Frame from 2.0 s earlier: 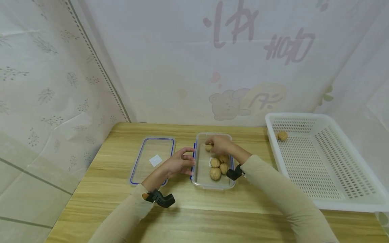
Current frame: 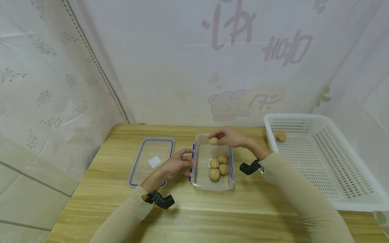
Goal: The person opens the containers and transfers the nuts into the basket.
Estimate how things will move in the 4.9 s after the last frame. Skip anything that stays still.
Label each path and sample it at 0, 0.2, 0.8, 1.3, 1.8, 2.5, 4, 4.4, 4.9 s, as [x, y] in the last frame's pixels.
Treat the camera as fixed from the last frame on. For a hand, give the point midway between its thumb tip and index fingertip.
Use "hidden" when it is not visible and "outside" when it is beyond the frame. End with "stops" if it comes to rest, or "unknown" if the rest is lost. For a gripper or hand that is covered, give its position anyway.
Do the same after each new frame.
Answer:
small walnut: [214, 141] [219, 137] [243, 124] [265, 118] [280, 117] [289, 122] [289, 135] stops
right hand: [207, 142] [212, 138] [237, 123] [260, 117] [276, 116] [286, 122] [286, 134] stops

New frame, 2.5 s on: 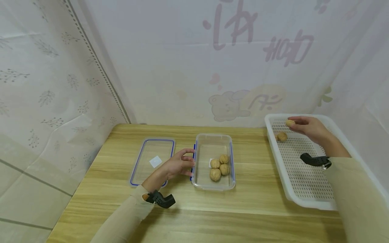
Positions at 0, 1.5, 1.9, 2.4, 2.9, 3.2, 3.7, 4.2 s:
small walnut: [290, 123] [291, 135] stops
right hand: [287, 122] [287, 135] [286, 135] [288, 135] [290, 130] [287, 130] [272, 131] [252, 133]

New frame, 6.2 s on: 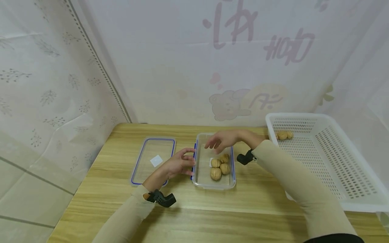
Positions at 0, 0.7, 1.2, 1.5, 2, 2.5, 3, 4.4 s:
medium walnut: [216, 163] [216, 163] [216, 163] [215, 163] [214, 162] [208, 155] [209, 149] [232, 127]
right hand: [206, 151] [209, 163] [210, 166] [209, 166] [208, 165] [203, 158] [203, 151] [226, 126]

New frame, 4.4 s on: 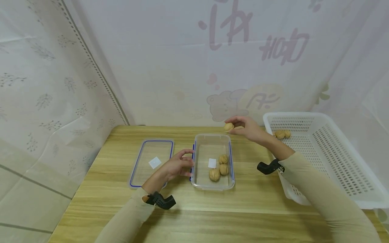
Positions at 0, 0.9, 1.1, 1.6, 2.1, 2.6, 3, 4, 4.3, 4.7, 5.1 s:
medium walnut: [229, 127] [272, 111] [283, 110] [301, 115] [301, 124] [301, 131] [298, 133] stops
right hand: [223, 127] [268, 110] [278, 109] [297, 114] unknown

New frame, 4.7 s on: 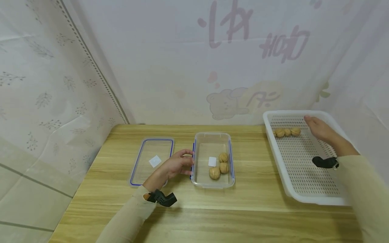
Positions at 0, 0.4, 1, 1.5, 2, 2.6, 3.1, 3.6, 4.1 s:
right hand: [306, 117] [308, 117] [302, 117] [287, 118] [266, 122] [245, 128] [230, 135] [218, 141] [210, 151]

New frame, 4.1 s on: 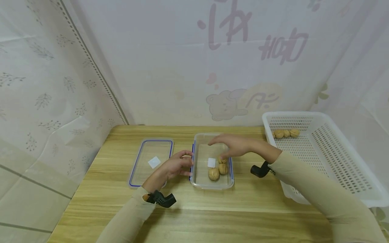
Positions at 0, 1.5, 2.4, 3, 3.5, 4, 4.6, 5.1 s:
large walnut: [214, 174] [213, 174] [212, 175] [210, 167] [211, 163] [213, 158] [223, 147] [237, 137]
right hand: [210, 152] [208, 177] [206, 179] [205, 171] [206, 167] [207, 161] [215, 148] [231, 137]

